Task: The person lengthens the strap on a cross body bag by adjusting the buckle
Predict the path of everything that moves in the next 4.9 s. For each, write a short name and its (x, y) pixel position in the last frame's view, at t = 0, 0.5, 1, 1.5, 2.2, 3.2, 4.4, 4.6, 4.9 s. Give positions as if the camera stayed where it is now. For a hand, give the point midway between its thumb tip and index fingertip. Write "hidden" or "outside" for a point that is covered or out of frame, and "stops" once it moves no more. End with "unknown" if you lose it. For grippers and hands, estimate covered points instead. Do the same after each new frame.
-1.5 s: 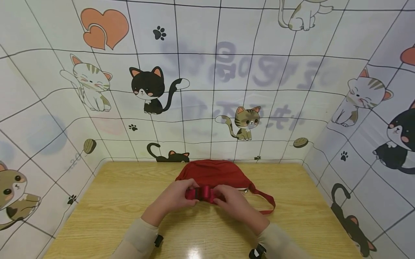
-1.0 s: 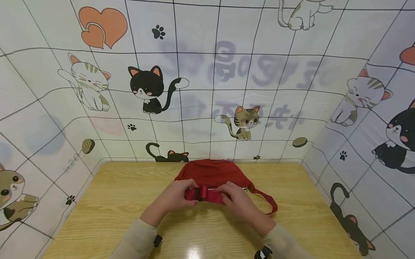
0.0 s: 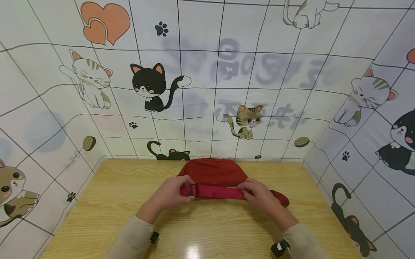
right hand: (241, 192) (238, 195) (213, 195) (203, 193) stops

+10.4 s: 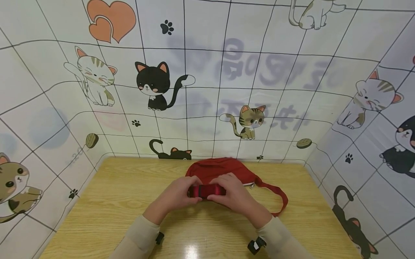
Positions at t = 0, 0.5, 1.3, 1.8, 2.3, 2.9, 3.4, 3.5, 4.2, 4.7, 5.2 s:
left hand: (203, 194) (203, 194) (202, 194) (202, 194) (200, 194) (200, 194) (200, 194) (200, 194) (195, 191) stops
right hand: (211, 192) (220, 192) (227, 190) (235, 193) (234, 201) (252, 199) (243, 198) (237, 197) (226, 193) (237, 196) (230, 197)

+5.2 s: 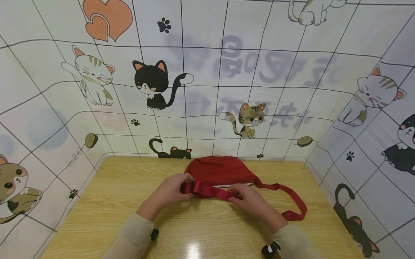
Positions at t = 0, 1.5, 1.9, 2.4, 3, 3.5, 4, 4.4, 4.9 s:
left hand: (195, 190) (193, 189) (193, 189) (194, 189) (197, 190) (198, 190) (193, 191) (190, 191) (186, 186)
right hand: (230, 196) (225, 187) (235, 187) (234, 193) (213, 192) (201, 189) (198, 189) (198, 187) (205, 185)

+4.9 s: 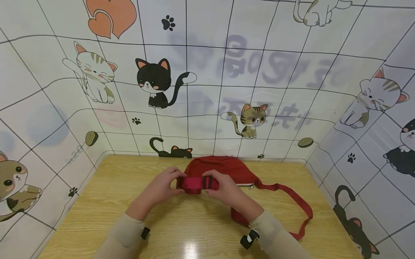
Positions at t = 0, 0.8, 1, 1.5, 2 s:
left hand: (187, 185) (177, 184) (176, 184) (172, 185) (170, 186)
right hand: (206, 184) (213, 187) (211, 190) (204, 197) (200, 201)

